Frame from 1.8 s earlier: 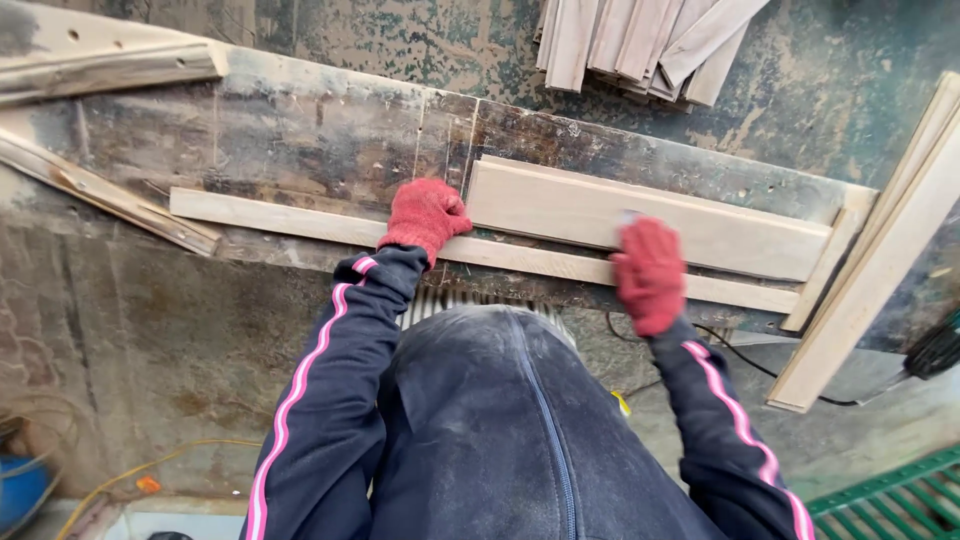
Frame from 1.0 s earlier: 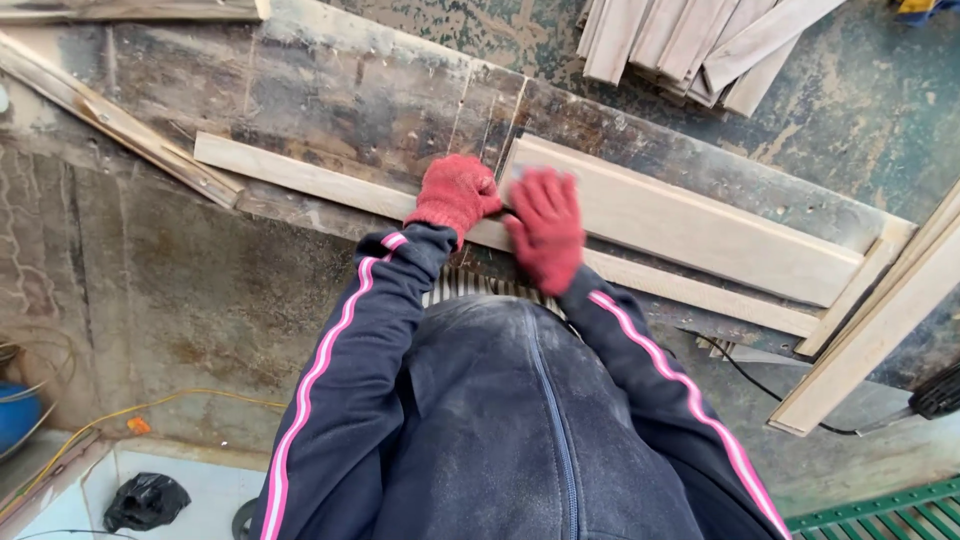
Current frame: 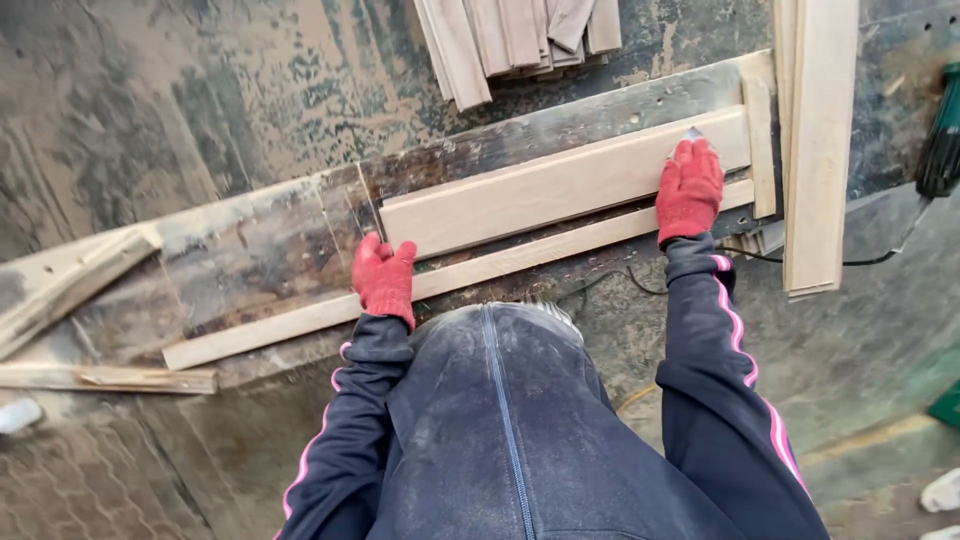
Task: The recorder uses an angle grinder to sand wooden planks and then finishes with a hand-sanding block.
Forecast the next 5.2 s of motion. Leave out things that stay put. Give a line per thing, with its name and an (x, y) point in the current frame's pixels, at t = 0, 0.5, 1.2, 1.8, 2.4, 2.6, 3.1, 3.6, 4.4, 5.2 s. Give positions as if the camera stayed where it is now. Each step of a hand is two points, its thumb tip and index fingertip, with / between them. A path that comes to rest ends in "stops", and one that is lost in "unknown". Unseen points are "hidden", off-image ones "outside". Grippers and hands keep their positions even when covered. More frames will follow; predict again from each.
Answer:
pale wide wooden plank: (570, 185) (684, 183) (867, 162) (847, 155) (788, 172) (772, 184) (641, 226) (629, 227) (661, 240) (632, 250)
small gray-white hand-sanding block: (691, 145) (703, 152) (648, 202) (675, 186) (699, 145) (512, 226) (464, 230) (396, 235) (423, 272) (609, 189)
left hand: (402, 245)/(374, 231) (418, 204)/(422, 206) (527, 181)/(499, 144) (467, 189)/(441, 142) (448, 200)/(439, 154) (412, 178)/(469, 140) (363, 194)/(407, 148) (346, 202)/(402, 147) (339, 207)/(408, 132) (318, 222)/(380, 165)
right hand: (664, 162)/(680, 138) (675, 166)/(691, 143) (640, 234)/(647, 187) (658, 204)/(659, 180) (671, 172)/(679, 142) (509, 314)/(509, 219) (498, 315)/(499, 212) (411, 372)/(375, 226) (426, 382)/(411, 237) (567, 248)/(581, 179)

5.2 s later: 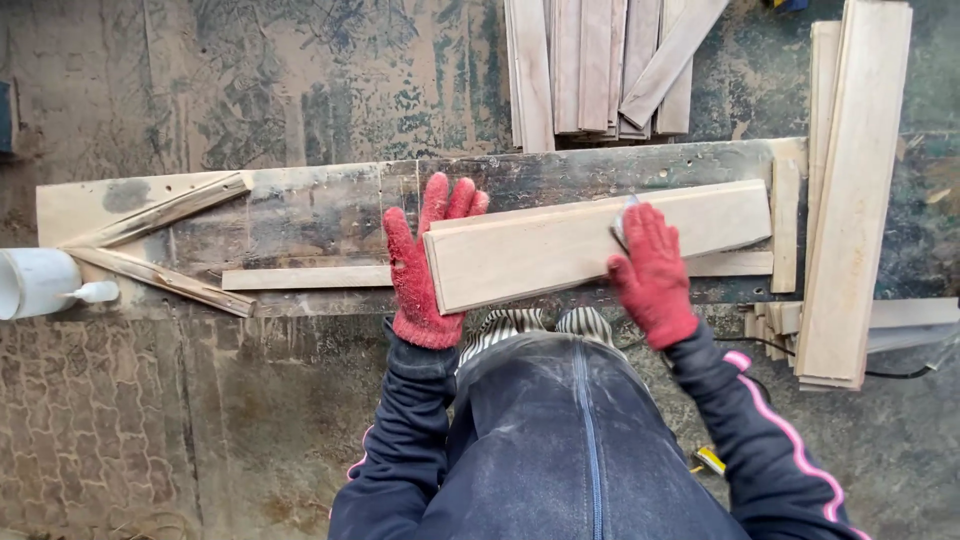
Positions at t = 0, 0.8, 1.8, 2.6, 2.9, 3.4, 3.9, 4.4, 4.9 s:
pale wide wooden plank: (603, 240) (604, 245) (600, 237) (605, 237) (601, 244) (582, 247) (573, 243) stops
small gray-white hand-sanding block: (630, 222) hidden (698, 241) (531, 254) (607, 205) (698, 186) (602, 240) (676, 210) (674, 217)
left hand: (391, 215)/(442, 182) (397, 214)/(441, 186) (422, 219)/(427, 194) (419, 233)/(428, 199) (429, 231)/(431, 197) (404, 244)/(408, 217) (399, 242)/(403, 217) stops
right hand: (588, 269)/(607, 212) (566, 307)/(575, 243) (673, 258)/(677, 225) (520, 319)/(522, 258) (589, 249)/(598, 204) (672, 203)/(684, 176) (607, 253)/(613, 216) (649, 228)/(657, 199) (612, 261)/(614, 226)

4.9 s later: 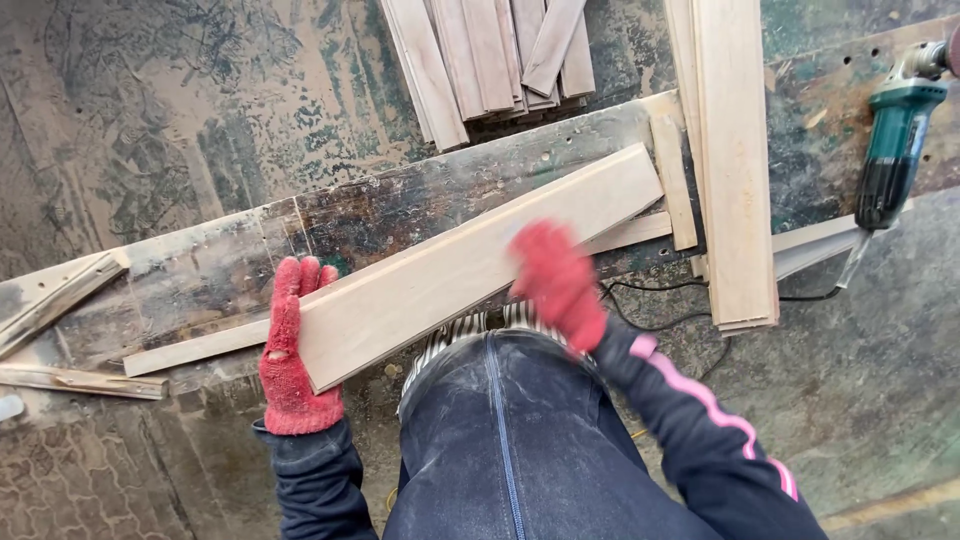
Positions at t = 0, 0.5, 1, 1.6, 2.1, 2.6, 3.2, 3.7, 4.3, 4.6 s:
pale wide wooden plank: (483, 261) (495, 255) (492, 254) (502, 258) (488, 255) (509, 268) (486, 265) stops
small gray-white hand-sanding block: (592, 207) (590, 215) (589, 224) (625, 195) (466, 276) (379, 309) (498, 236) (596, 204) (515, 275) (544, 244)
left hand: (292, 298)/(290, 264) (302, 297)/(294, 264) (302, 294)/(293, 259) (309, 292)/(302, 257) (294, 283)/(291, 243) (303, 277)/(322, 233) (279, 294)/(298, 254) (284, 298)/(303, 264) stops
right hand: (535, 264)/(533, 227) (577, 232)/(575, 212) (583, 247)/(581, 225) (606, 221)/(602, 198) (478, 302)/(462, 274) (391, 376)/(376, 324) (499, 269)/(482, 247) (574, 227)/(573, 207) (509, 301)/(502, 286) (546, 269)/(537, 248)

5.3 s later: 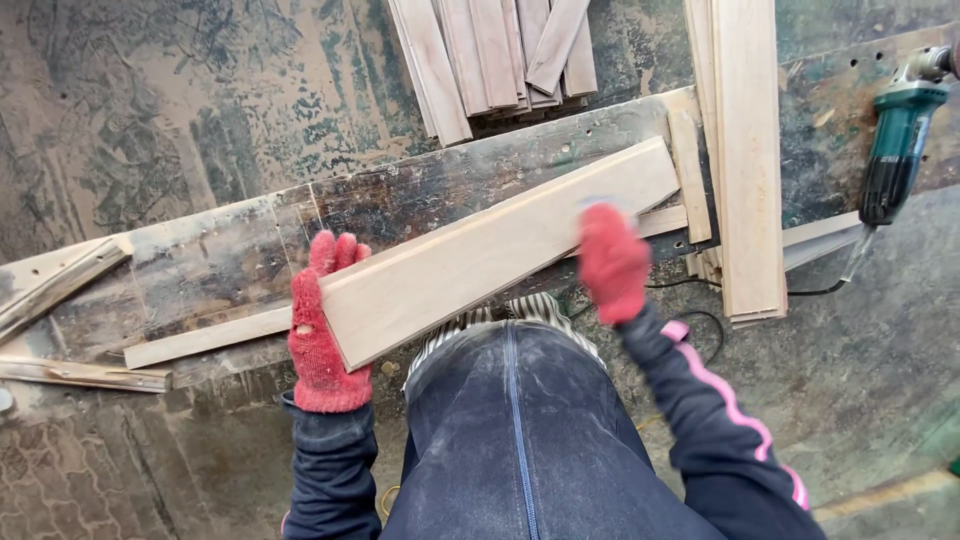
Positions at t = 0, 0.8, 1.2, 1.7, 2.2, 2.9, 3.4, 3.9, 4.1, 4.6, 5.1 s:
small gray-white hand-sanding block: (597, 213) (580, 243) (624, 199) (621, 193) (546, 250) (551, 236) (543, 228) (549, 213) (552, 206) (499, 229) (566, 187)
right hand: (588, 230)/(579, 233) (567, 266)/(566, 245) (616, 216)/(618, 201) (594, 198)/(610, 220) (544, 248)/(557, 267) (547, 231)/(566, 248) (547, 237)/(538, 224) (413, 347)/(402, 265) (524, 250)/(539, 188) (468, 284)/(478, 213) (539, 221)/(551, 171)

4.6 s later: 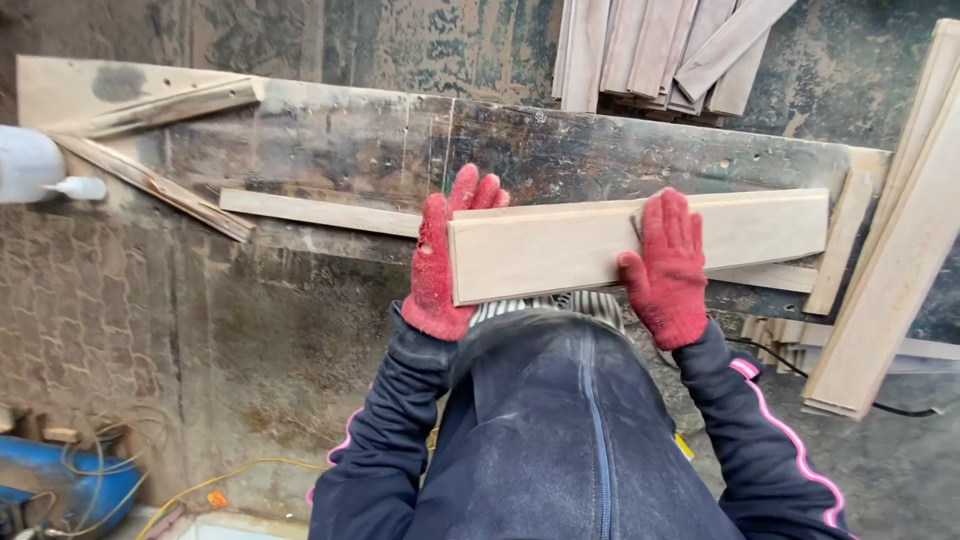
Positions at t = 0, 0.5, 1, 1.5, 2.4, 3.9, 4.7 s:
pale wide wooden plank: (642, 243) (640, 240) (639, 241) (634, 244) (642, 243) (617, 237) (619, 238)
small gray-white hand-sanding block: (648, 222) (717, 204) hidden hidden hidden hidden hidden
left hand: (432, 203)/(471, 176) (433, 209)/(469, 185) (438, 202)/(471, 180) (436, 201)/(470, 180) (441, 202)/(475, 182) (427, 203)/(450, 185) (438, 205)/(457, 194)
right hand: (596, 266)/(628, 201) (673, 230)/(699, 186) (706, 240)/(729, 208) (670, 255)/(684, 217) (645, 256)/(676, 211) (730, 212)/(759, 192) (655, 239)/(676, 199)

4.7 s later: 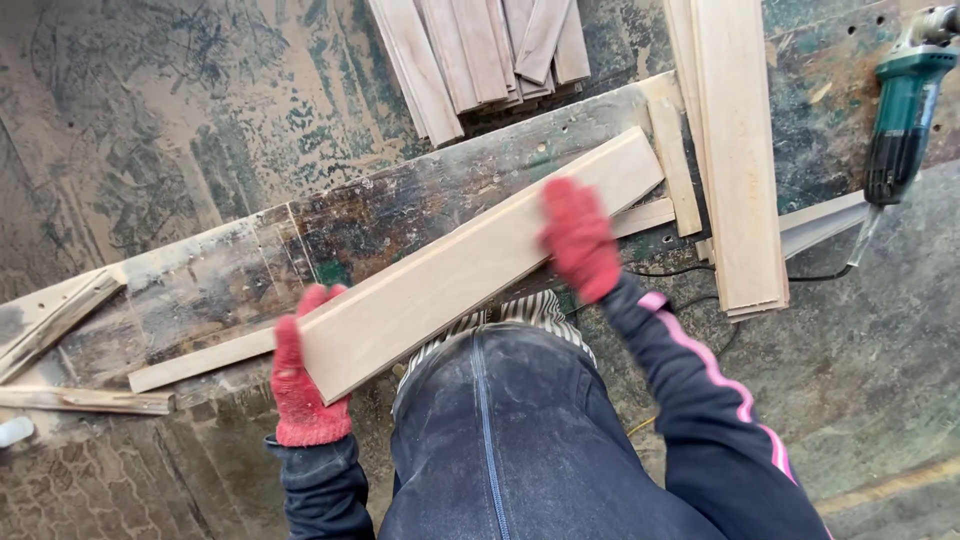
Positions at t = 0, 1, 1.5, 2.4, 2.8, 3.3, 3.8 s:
pale wide wooden plank: (483, 261) (500, 248) (462, 274) (876, 350) (752, 438) (765, 325) (762, 218)
left hand: (280, 313)/(311, 285) (344, 318)/(345, 320) (282, 396)/(310, 380) (636, 367)/(632, 348) (681, 377)/(683, 320) (686, 157)/(668, 104) (673, 192)/(675, 130)
right hand: (533, 239)/(536, 194) (584, 211)/(599, 183) (604, 171)/(614, 142) (686, 386)/(677, 372) (696, 437)/(705, 437) (705, 366)/(702, 374) (713, 271)/(712, 274)

